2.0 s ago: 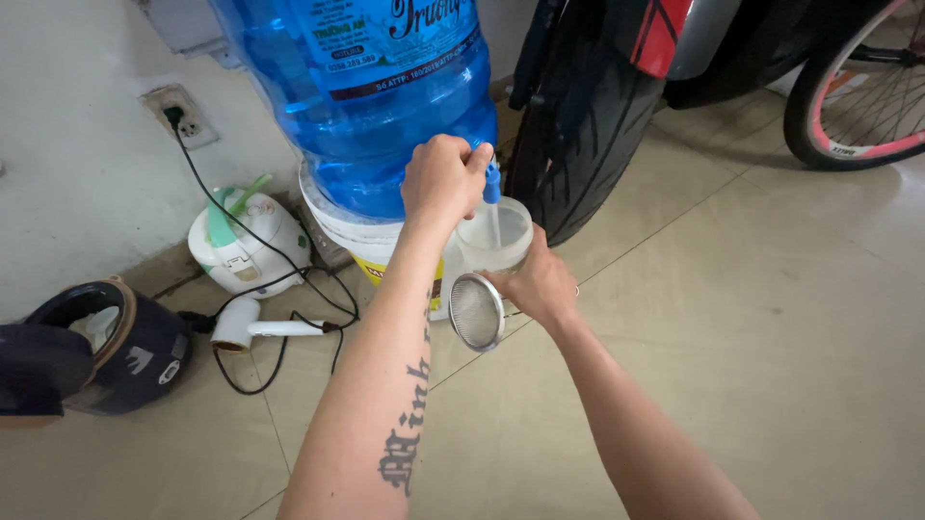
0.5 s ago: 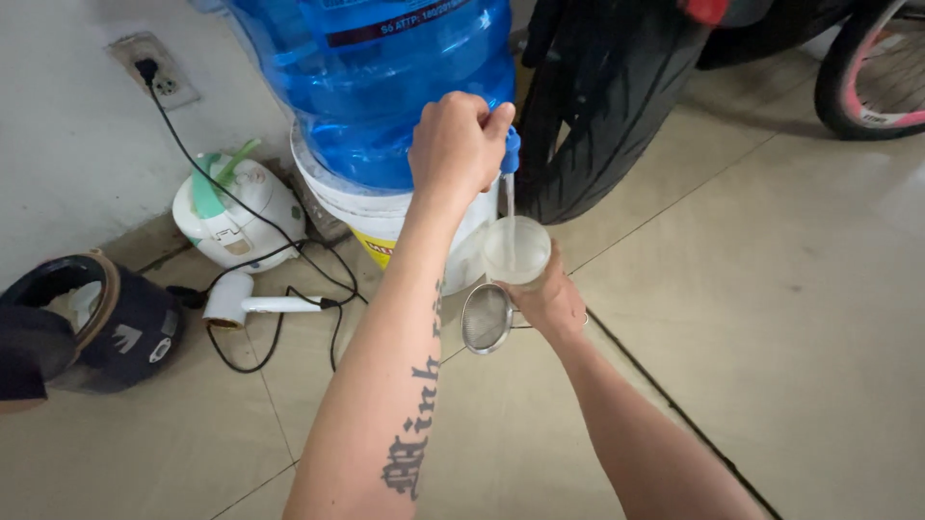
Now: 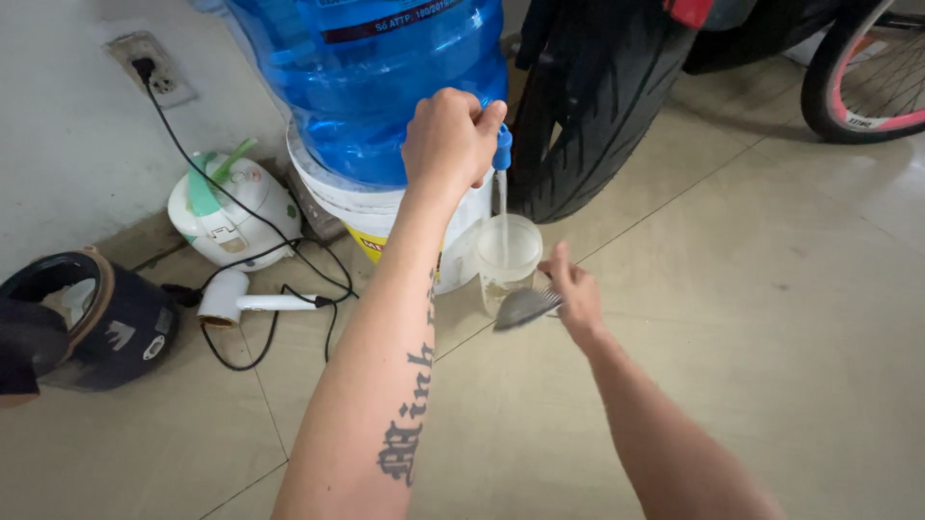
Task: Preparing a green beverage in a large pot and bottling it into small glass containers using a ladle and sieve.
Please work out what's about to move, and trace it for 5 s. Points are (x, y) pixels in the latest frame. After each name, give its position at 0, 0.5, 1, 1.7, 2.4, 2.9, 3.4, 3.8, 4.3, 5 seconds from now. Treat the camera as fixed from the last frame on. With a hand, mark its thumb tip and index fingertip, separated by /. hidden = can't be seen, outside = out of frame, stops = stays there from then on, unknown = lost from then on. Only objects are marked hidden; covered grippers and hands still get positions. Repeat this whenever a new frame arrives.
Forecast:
small metal sieve: (526, 308) (589, 240) (619, 263) (617, 261) (602, 248) (598, 250) stops
right hand: (552, 251)/(545, 262) (622, 236)/(580, 285) (577, 263)/(569, 266) (554, 255)/(556, 264) (536, 251)/(544, 260) stops

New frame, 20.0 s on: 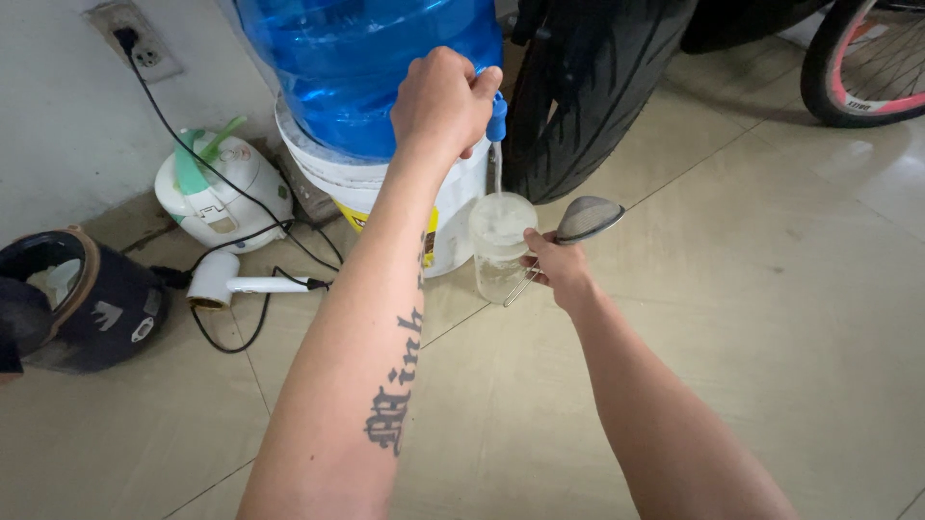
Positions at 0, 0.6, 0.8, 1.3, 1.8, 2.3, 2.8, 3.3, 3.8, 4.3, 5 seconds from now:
clear plastic cup: (502, 246) (506, 242) (506, 242) (506, 242) (512, 243) (515, 250) (601, 220) hidden hidden hidden hidden
small metal sieve: (587, 221) (600, 221) (636, 213) (487, 253) (465, 238) (457, 242) (465, 200) hidden hidden hidden hidden
left hand: (495, 66)/(479, 112) (506, 96)/(474, 121) (491, 238)/(492, 227) (461, 286)/(462, 256) (471, 259)/(475, 256) (467, 249)/(478, 229) (494, 202)/(520, 184) unknown
right hand: (527, 231)/(536, 243) (538, 226)/(541, 241) (589, 204)/(576, 233) (491, 331)/(525, 278) (488, 279)/(546, 216) (490, 282)/(532, 228) (552, 281)/(625, 204) unknown

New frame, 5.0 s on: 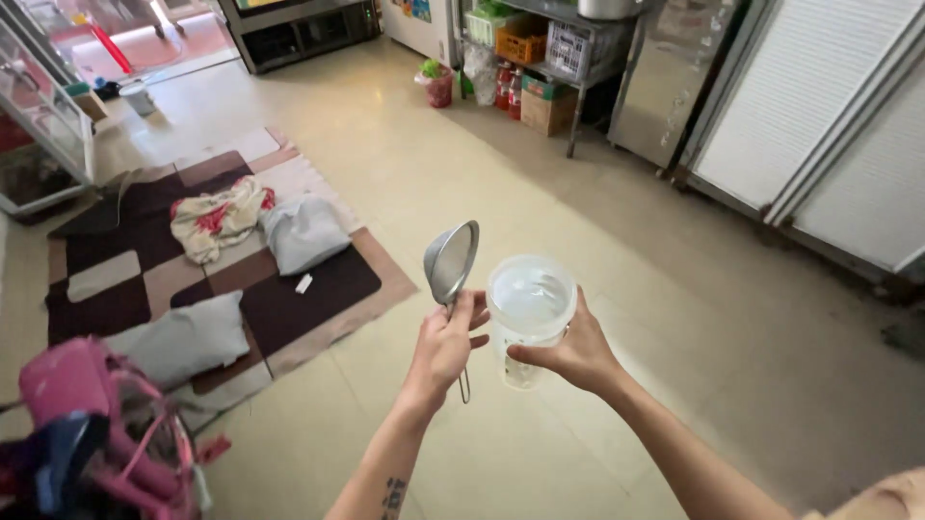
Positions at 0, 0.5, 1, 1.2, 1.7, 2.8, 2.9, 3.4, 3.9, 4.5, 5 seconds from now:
clear plastic cup: (529, 316) (501, 129) (530, 43) (545, 19) outside outside outside outside outside outside outside
small metal sieve: (452, 266) (464, 105) (503, 30) (523, 10) outside outside outside outside outside (561, 15) (569, 13)
left hand: (463, 288)/(485, 294) (468, 118)/(484, 134) (507, 41)/(518, 56) (524, 20)/(535, 34) outside outside outside outside outside (560, 22)/(562, 27) (560, 17)/(555, 17)
right hand: (512, 350)/(545, 278) (490, 160)/(521, 125) (519, 75)/(540, 55) (534, 49)/(556, 32) (570, 6)/outside outside outside outside outside stops

